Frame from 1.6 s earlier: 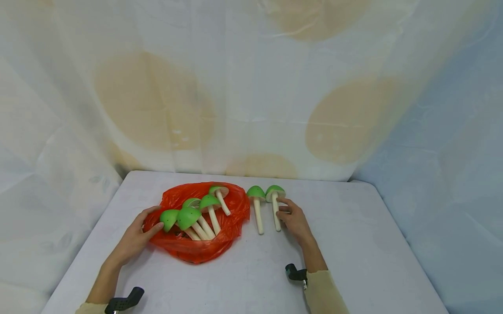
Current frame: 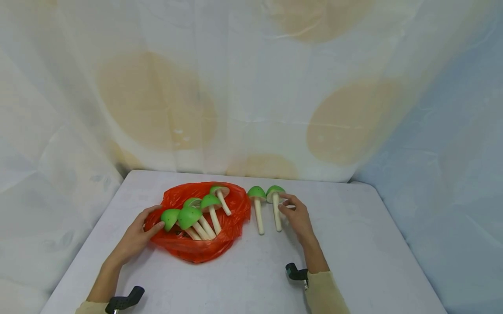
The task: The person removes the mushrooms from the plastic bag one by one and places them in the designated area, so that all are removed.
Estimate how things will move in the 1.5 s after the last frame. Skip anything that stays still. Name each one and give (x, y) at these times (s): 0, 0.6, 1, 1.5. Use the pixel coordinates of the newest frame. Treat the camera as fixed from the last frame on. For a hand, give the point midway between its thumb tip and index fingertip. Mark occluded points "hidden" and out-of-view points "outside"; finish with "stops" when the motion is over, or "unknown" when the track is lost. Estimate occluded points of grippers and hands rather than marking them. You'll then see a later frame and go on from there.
right hand: (280, 200) (266, 199) (252, 196) unknown

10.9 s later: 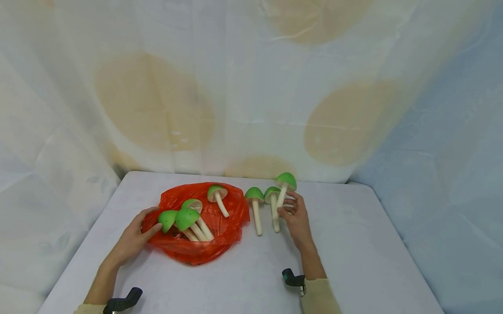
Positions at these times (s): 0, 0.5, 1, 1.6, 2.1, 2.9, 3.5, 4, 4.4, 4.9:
green-capped toy mushroom with long white stem: (283, 192) (289, 194) (291, 199) (293, 203) stops
right hand: (283, 200) (288, 203) (292, 206) (294, 210) stops

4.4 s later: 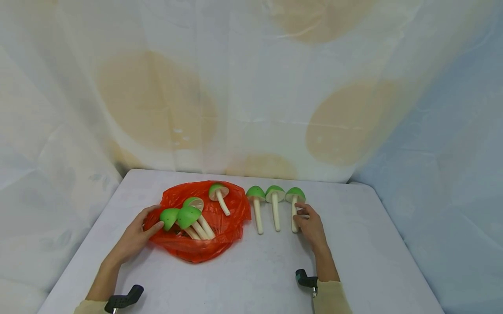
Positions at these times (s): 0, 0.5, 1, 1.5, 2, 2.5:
right hand: (296, 209) (297, 209) (295, 205) (281, 204) (260, 204) unknown

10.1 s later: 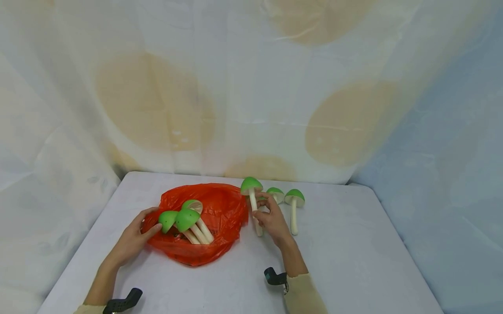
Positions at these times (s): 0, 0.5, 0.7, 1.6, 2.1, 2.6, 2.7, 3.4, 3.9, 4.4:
green-capped toy mushroom with shorter white stem: (252, 195) (262, 194) (266, 193) (287, 193) (300, 195) (308, 197) (310, 198) (317, 203) stops
right hand: (255, 204) (265, 203) (268, 202) (288, 202) (300, 203) (308, 205) (310, 206) (318, 210) stops

